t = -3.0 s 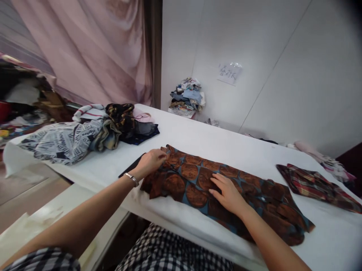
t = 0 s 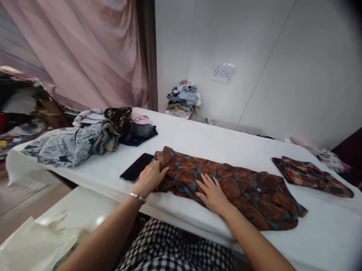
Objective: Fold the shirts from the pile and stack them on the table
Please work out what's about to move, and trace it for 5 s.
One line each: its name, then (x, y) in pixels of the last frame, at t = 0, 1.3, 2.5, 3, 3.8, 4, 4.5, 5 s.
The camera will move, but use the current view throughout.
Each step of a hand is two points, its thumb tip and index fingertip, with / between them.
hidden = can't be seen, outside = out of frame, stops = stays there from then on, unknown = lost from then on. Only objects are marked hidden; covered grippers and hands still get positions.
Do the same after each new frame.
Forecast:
brown and teal patterned shirt: (221, 187) (212, 181) (230, 187) (213, 180) (211, 181) (211, 179) (213, 178) (226, 183)
left hand: (167, 168)/(162, 165) (167, 157)/(166, 150) (195, 170)/(192, 165) (177, 160)/(175, 157) (178, 161)/(176, 155) (178, 161)/(176, 156) (179, 161)/(175, 155) (213, 158)/(213, 147)
right hand: (197, 193)/(196, 182) (182, 189)/(183, 177) (206, 194)/(206, 182) (206, 171)/(204, 165) (207, 161)/(205, 156) (199, 156)/(199, 149) (189, 176)/(193, 165) (229, 170)/(220, 164)

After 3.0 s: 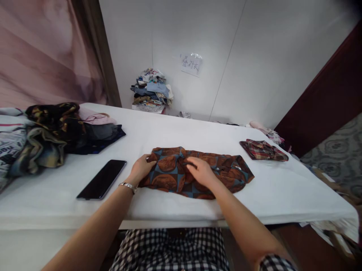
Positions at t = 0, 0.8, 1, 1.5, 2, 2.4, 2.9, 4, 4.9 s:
brown and teal patterned shirt: (195, 172) (193, 174) (193, 172) (195, 170) (208, 173) (210, 173) (208, 173) (211, 175) (212, 172)
left hand: (154, 161)/(152, 157) (156, 161)/(152, 156) (156, 161)/(153, 156) (157, 161)/(152, 155) (193, 152)/(191, 141) (189, 157)/(182, 152) (191, 161)/(185, 154) (191, 162)/(186, 155) (190, 160)/(188, 157)
right hand: (188, 165)/(185, 160) (186, 155)/(184, 151) (178, 152)/(177, 144) (171, 175)/(174, 163) (209, 160)/(200, 156) (208, 173)/(207, 161) (245, 163)/(250, 159) (219, 158)/(216, 155) (217, 174)/(221, 162)

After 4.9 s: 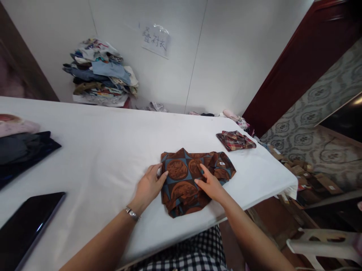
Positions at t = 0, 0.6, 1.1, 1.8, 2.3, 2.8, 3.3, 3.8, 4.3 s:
brown and teal patterned shirt: (192, 178) (193, 177) (192, 179) (193, 180) (194, 132) (171, 184) (170, 188) stops
left hand: (165, 171)/(163, 166) (174, 152)/(174, 154) (187, 152)/(184, 146) (199, 159)/(195, 160) (187, 119)/(184, 119) (155, 202)/(153, 199) (157, 174)/(156, 171) (143, 178)/(137, 174) (154, 185)/(154, 173)
right hand: (197, 180)/(200, 164) (205, 189)/(203, 173) (220, 193)/(222, 185) (204, 190)/(204, 178) (217, 148)/(213, 140) (200, 206)/(188, 201) (192, 175)/(191, 165) (202, 185)/(203, 173) (189, 185)/(189, 165)

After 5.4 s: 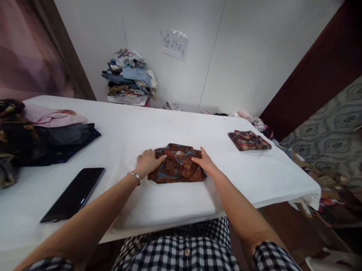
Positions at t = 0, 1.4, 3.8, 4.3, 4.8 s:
brown and teal patterned shirt: (178, 164) (175, 148) hidden hidden (247, 138)
left hand: (165, 155)/(157, 156) (174, 155)/(175, 155) unknown
right hand: (192, 158)/(200, 146) (191, 163)/(189, 165) unknown

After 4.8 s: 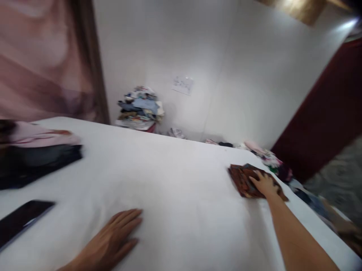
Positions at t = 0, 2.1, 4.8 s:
black and gold floral shirt: (6, 132) (141, 187) (142, 187)
left hand: (131, 240)/(143, 221) (117, 224)/(133, 211) unknown
right hand: (251, 176)/(257, 172) (151, 214)/(153, 200) (195, 193)/(203, 173)

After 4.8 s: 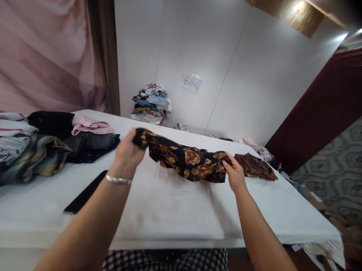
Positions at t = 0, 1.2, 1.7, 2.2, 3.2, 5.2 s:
black and gold floral shirt: (186, 160) (184, 175) (186, 170) (197, 160) (199, 159) (185, 159)
right hand: (224, 161)/(224, 152) (217, 167)/(218, 164) (224, 154)/(223, 154) (237, 156)/(235, 153) (229, 183)/(228, 174) (228, 169)/(233, 164)

